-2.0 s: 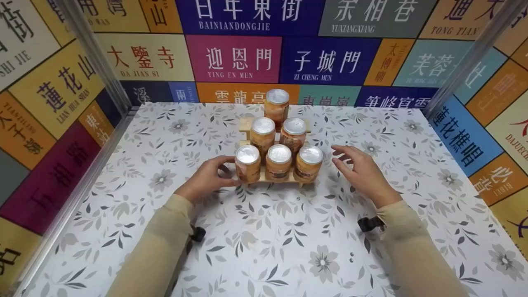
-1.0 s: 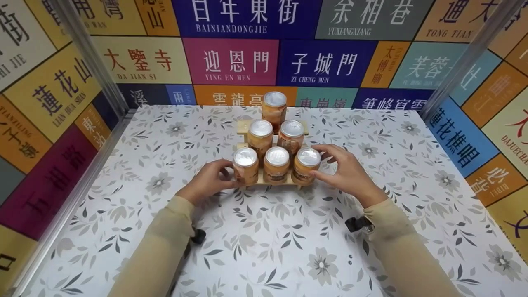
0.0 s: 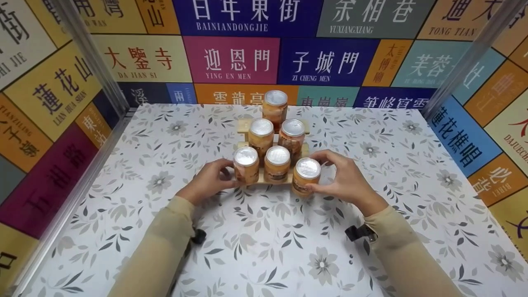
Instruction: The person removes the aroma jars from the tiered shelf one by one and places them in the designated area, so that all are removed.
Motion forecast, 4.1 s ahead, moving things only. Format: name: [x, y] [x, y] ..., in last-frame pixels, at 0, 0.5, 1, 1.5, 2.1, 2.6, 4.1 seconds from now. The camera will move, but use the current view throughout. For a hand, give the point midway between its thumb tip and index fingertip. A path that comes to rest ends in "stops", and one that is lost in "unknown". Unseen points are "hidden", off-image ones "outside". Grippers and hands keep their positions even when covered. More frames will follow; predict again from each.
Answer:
orange aroma jar with silver lid: [306, 177] [287, 192] [260, 204] [246, 207] stops
right hand: [313, 170] [295, 185] [268, 196] [254, 200] [260, 195] [284, 170] [286, 160]

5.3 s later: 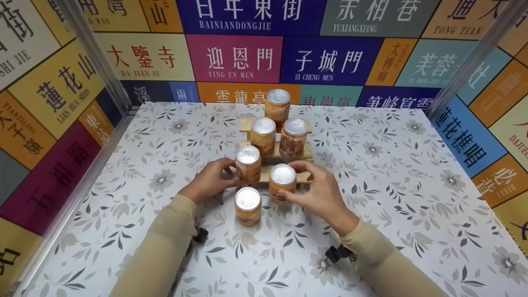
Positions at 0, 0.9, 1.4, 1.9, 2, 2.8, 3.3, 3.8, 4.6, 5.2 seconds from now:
orange aroma jar with silver lid: [282, 183] [281, 204] stops
orange aroma jar with silver lid: [248, 164] [248, 164] [248, 164] [248, 164] [248, 164] [249, 165] [249, 165] [250, 166] [263, 160] [308, 167]
right hand: [290, 175] [289, 197] [285, 186] [268, 160] [265, 158] [260, 158] [257, 157] [258, 159] [271, 153] [316, 159]

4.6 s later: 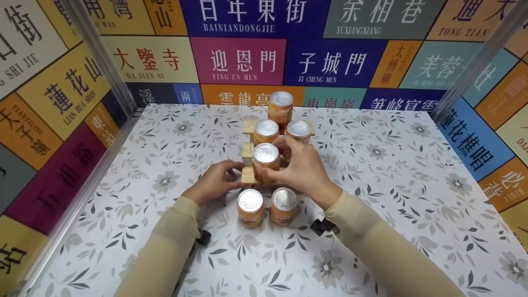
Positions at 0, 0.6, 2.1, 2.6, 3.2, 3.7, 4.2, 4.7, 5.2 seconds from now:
orange aroma jar with silver lid: [266, 163] [311, 169] [316, 204] stops
orange aroma jar with silver lid: [299, 134] [299, 134] [299, 134] [299, 134] [299, 134] [296, 139] [297, 140] [295, 149] [279, 173]
right hand: [274, 155] [319, 161] [326, 199] [323, 188] [320, 158] [306, 132] [303, 131] [301, 141] [286, 168]

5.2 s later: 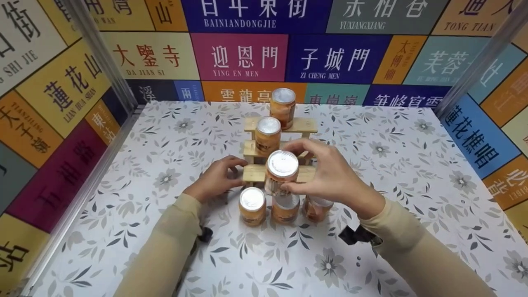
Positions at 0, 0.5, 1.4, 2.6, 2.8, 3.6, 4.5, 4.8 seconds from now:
orange aroma jar with silver lid: [281, 172] [263, 215] [252, 241] stops
orange aroma jar with silver lid: [268, 135] [268, 135] [268, 135] [268, 135] [268, 135] [268, 135] [272, 141] [276, 147]
right hand: [289, 166] [270, 207] [260, 235] [277, 169] [281, 148] [273, 129] [278, 132] [281, 139]

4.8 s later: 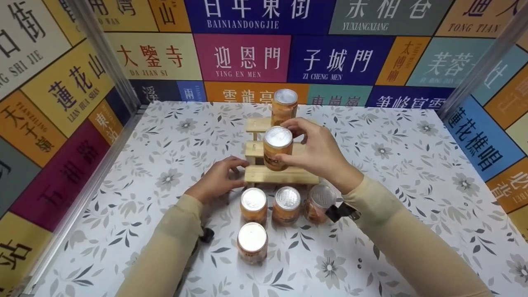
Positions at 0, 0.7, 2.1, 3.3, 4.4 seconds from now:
orange aroma jar with silver lid: [278, 148] [290, 198] [290, 241] stops
right hand: [283, 140] [298, 189] [299, 235] [298, 146] [292, 101]

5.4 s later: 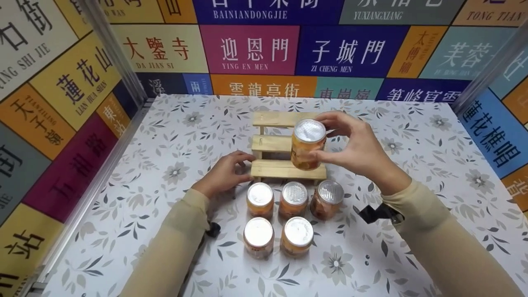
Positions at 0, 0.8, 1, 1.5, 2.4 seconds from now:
orange aroma jar with silver lid: [308, 144] [331, 199] [334, 208] [332, 229] [332, 236]
right hand: [317, 135] [342, 190] [346, 199] [341, 221] [342, 229]

